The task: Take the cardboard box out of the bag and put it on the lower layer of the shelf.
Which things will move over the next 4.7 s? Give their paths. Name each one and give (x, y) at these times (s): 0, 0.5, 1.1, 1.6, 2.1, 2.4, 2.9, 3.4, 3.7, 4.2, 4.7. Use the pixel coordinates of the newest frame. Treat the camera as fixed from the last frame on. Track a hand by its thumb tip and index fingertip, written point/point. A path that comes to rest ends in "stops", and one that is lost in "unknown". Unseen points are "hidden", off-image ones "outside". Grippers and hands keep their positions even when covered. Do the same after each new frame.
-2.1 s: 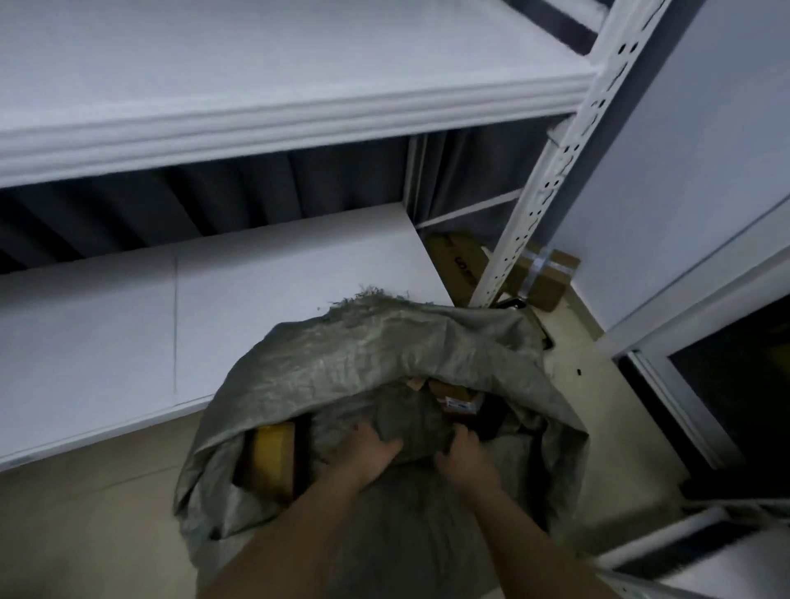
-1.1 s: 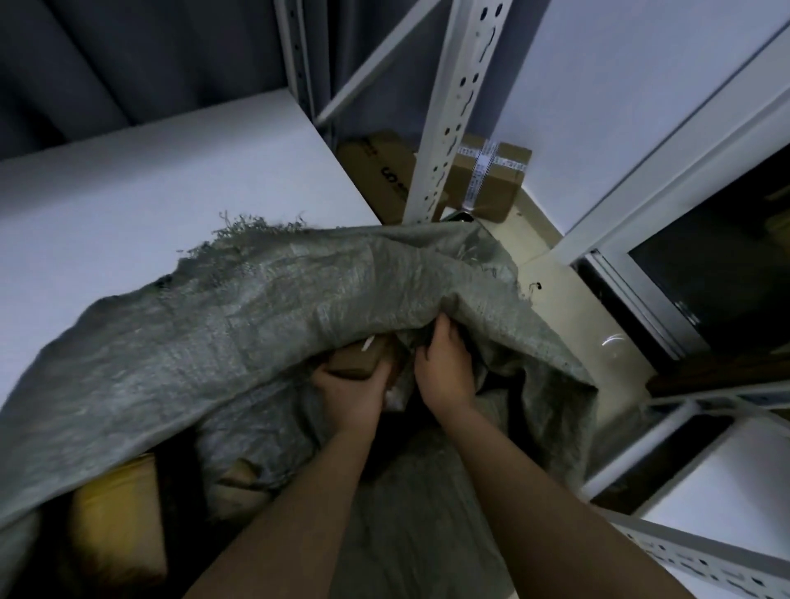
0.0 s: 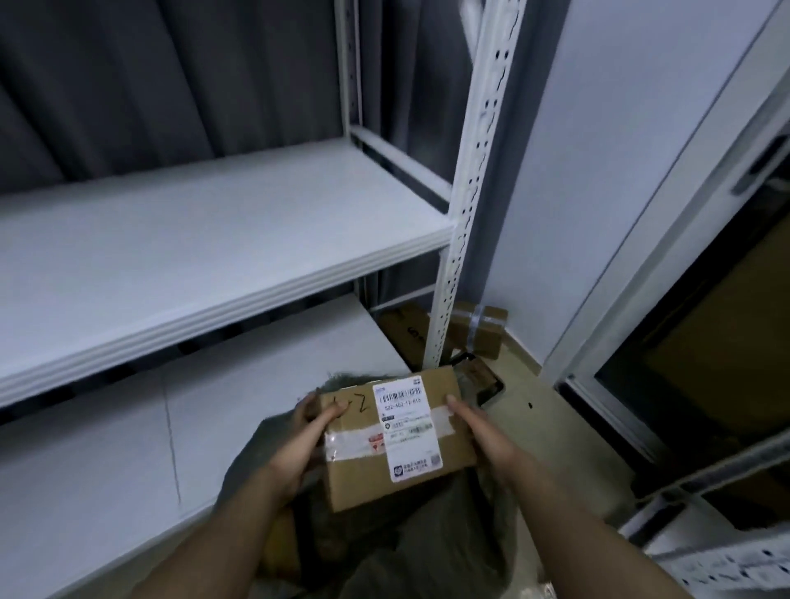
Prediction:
brown cardboard box marked 6-2 with white tape: (395, 437) (434, 357) (515, 391) outside hidden hidden hidden hidden hidden hidden hidden
left hand: (345, 402)/(329, 397) (401, 363)/(373, 328) (482, 382)/(451, 335) outside/(739, 511) unknown
right hand: (443, 396)/(441, 402) (485, 332)/(484, 330) (585, 373)/(573, 374) outside unknown

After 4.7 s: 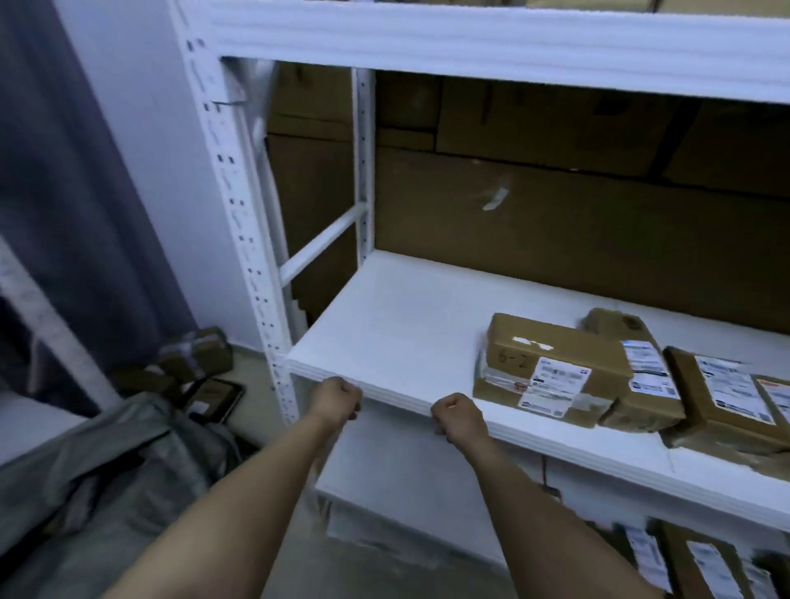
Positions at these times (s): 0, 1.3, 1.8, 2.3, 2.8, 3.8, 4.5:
small cardboard box with black print and white label: hidden (32, 499) (32, 499) (32, 499) (32, 498) outside outside
gray-green woven bag: (111, 494) (111, 494) (5, 540) (24, 539) (59, 573) (167, 461) (167, 461)
left hand: (356, 391)/(355, 402) outside (10, 530)/(23, 528) outside (4, 530)/(17, 500) outside outside
right hand: (435, 411)/(435, 418) (20, 486)/(36, 474) (64, 494)/(50, 498) (53, 455)/(31, 439) (60, 497)/(39, 492) outside/(14, 419) outside

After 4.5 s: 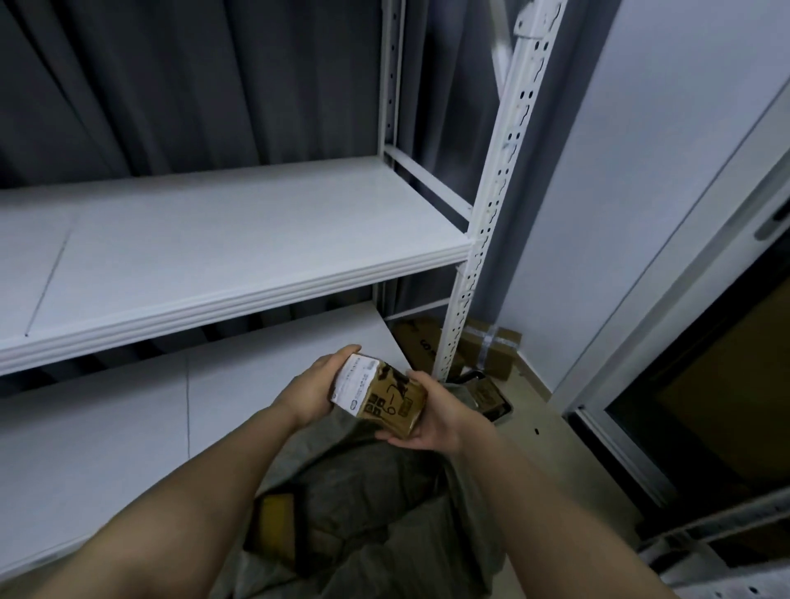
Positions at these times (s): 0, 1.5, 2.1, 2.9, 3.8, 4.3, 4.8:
small cardboard box with black print and white label: (379, 394) outside hidden outside outside outside outside
left hand: (348, 391)/(357, 343) outside unknown
right hand: (405, 371)/(384, 394) outside unknown

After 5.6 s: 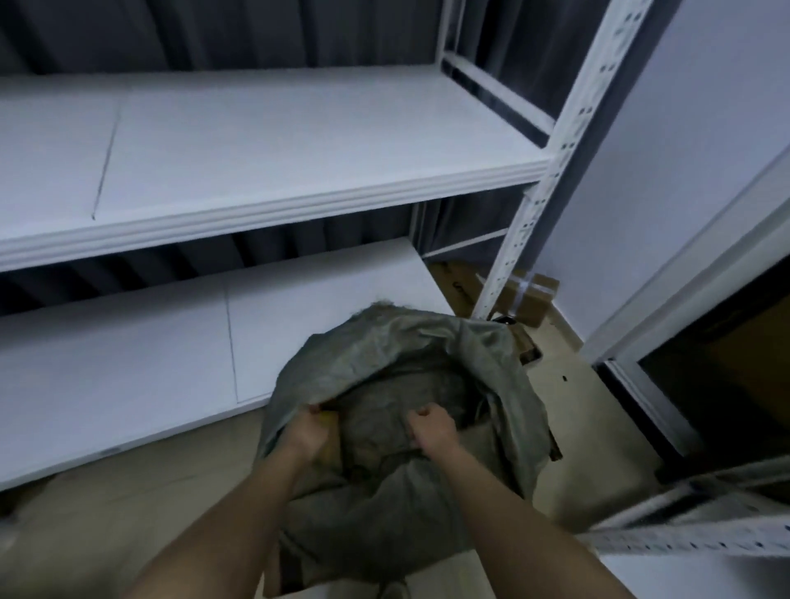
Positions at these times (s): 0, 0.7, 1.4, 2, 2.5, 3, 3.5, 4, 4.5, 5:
yellow-taped cardboard box: (327, 438) (317, 425) (340, 438) (332, 458) (369, 438) (392, 368) (407, 314) (416, 303) (402, 299) (481, 292)
left hand: (326, 417)/(327, 409) (317, 427)/(289, 425) (343, 435)/(330, 422) (327, 432)/(302, 434) (361, 410)/(346, 407) (375, 350)/(370, 361) (383, 300)/(377, 319) (399, 364)/(362, 300) (350, 340)/(338, 253) (419, 289)/(409, 266)
right hand: (405, 416)/(405, 424) (328, 429)/(326, 433) (349, 430)/(366, 428) (346, 436)/(352, 435) (397, 423)/(401, 435) (402, 397)/(419, 366) (416, 362)/(423, 320) (489, 263)/(453, 270) (474, 232)/(425, 265) (484, 249)/(503, 243)

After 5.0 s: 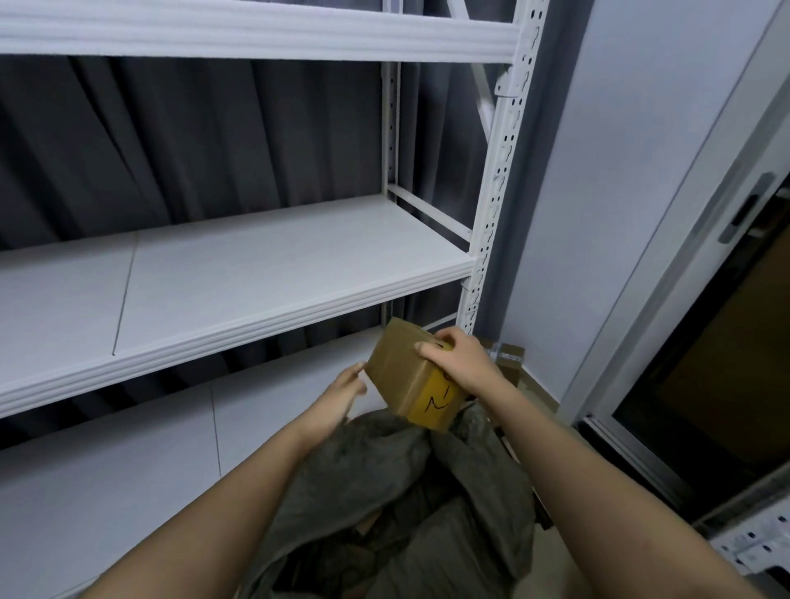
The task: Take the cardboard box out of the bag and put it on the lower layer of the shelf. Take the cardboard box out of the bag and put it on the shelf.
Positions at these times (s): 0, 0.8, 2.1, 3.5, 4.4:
yellow-taped cardboard box: (418, 374) (426, 438) outside outside outside
left hand: (371, 378)/(365, 361) (394, 388)/(430, 431) outside outside (527, 568)/(523, 570)
right hand: (413, 343)/(432, 334) (450, 400)/(517, 376) outside outside (616, 547)/(613, 557)

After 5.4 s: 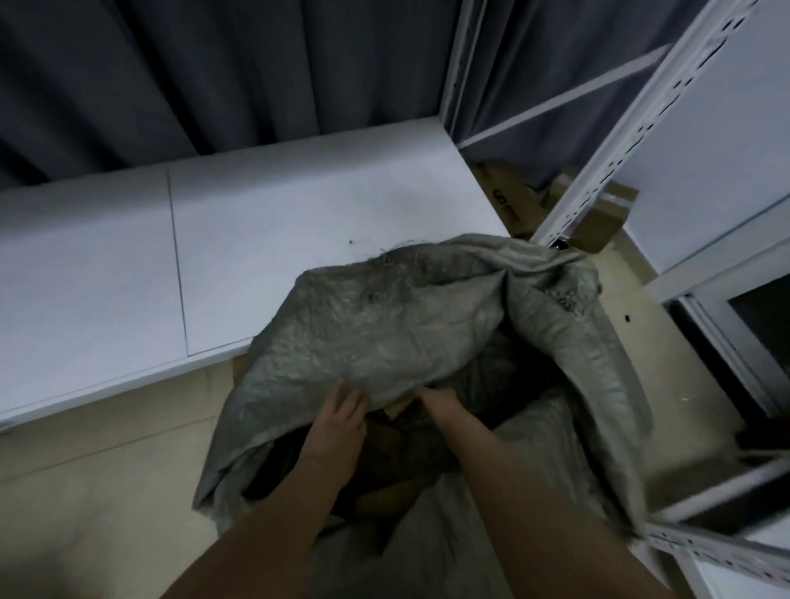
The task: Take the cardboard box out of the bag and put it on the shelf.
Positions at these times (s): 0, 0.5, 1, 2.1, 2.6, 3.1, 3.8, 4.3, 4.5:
long cardboard box marked 6-1: (397, 409) (397, 409) (409, 357) (429, 404) hidden hidden hidden hidden hidden
left hand: (361, 445)/(370, 405) (311, 322)/(290, 277) (388, 384)/(384, 336) (342, 427)/(331, 423) unknown
right hand: (409, 388)/(430, 391) (395, 311)/(405, 272) (446, 308)/(450, 293) (560, 364)/(554, 337) unknown

